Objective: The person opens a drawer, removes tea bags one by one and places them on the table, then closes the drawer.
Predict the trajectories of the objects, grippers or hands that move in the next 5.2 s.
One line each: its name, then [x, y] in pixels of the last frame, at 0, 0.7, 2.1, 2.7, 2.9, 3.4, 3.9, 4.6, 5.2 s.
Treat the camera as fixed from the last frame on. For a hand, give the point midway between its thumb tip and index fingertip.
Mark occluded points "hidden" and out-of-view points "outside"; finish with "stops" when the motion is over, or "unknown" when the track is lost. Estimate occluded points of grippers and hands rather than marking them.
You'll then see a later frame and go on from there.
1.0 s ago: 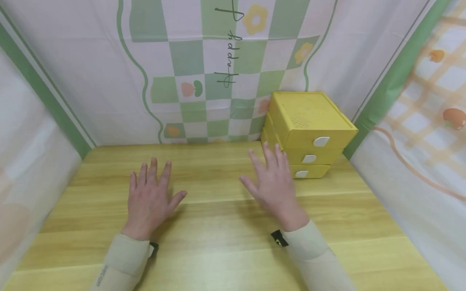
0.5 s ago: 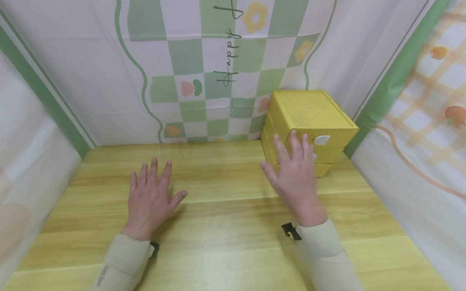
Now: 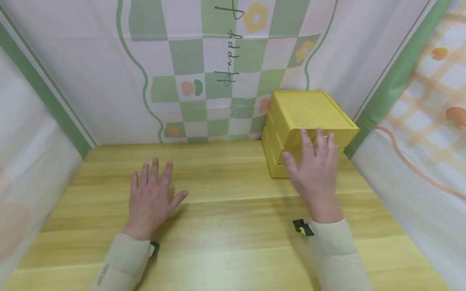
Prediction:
yellow three-drawer cabinet: [307, 131] [307, 131] [307, 131] [307, 131] [307, 131] [306, 133] [306, 134] [301, 135] [293, 137]
yellow drawer with white handle: [320, 139] [320, 139] [320, 139] [320, 139] [320, 139] [319, 140] [318, 141] [311, 143] [301, 145]
right hand: [304, 143] [338, 134] [368, 123] [369, 123] [366, 123] [359, 123] [356, 124] [351, 125] [340, 128]

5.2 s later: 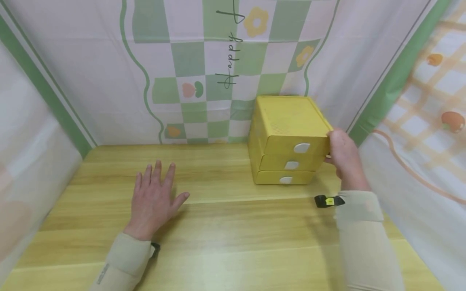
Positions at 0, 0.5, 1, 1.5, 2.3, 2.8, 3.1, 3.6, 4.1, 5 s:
yellow three-drawer cabinet: [290, 139] [285, 140] [280, 141] [275, 141] [269, 141] [265, 142] [263, 142] [259, 142] [256, 142] [252, 142]
yellow drawer with white handle: [299, 147] [292, 148] [286, 149] [281, 150] [273, 150] [269, 150] [266, 150] [262, 150] [258, 150] [254, 151]
right hand: [337, 131] [333, 129] [328, 128] [323, 128] [316, 128] [312, 128] [309, 128] [304, 129] [300, 128] [295, 129]

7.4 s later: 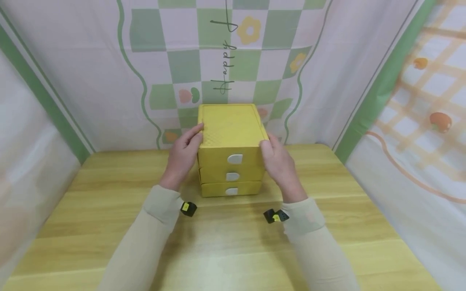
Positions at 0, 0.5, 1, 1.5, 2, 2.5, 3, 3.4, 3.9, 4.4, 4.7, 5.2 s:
yellow three-drawer cabinet: [232, 150] [227, 150] [223, 151] [221, 151] [218, 151] stops
yellow drawer with white handle: [232, 158] [228, 159] [224, 160] [222, 160] [219, 160] stops
left hand: [212, 127] [206, 129] [203, 129] [200, 130] [197, 130] stops
right hand: [274, 134] [270, 135] [266, 136] [263, 136] [261, 136] [258, 135] [258, 135] [258, 134] [259, 133] [250, 131] [238, 138] [223, 153]

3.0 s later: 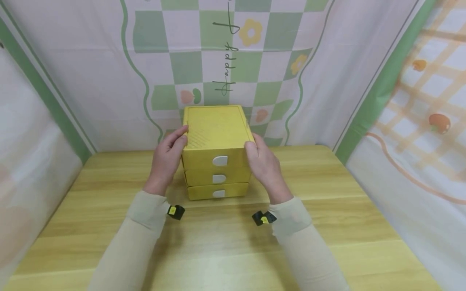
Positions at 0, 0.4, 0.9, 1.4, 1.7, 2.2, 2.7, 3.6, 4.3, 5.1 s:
right hand: [260, 135] [259, 135] [260, 133] [252, 131] [240, 138] [225, 154] [221, 160] [222, 162] [225, 159] [226, 165]

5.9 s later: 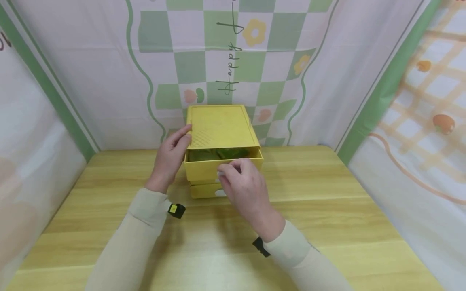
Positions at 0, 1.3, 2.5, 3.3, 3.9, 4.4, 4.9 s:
yellow drawer with white handle: [224, 167] [223, 171] [225, 174] stops
right hand: [230, 172] [230, 180] [232, 186] [233, 189] [234, 190] stops

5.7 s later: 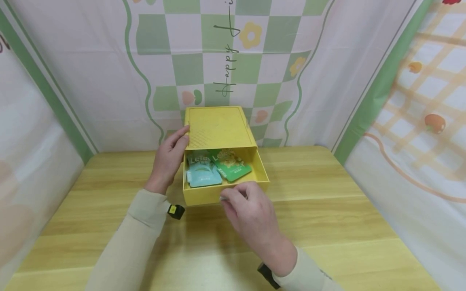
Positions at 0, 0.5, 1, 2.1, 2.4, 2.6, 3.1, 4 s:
right hand: [233, 197] [233, 200] [233, 204] [233, 212] stops

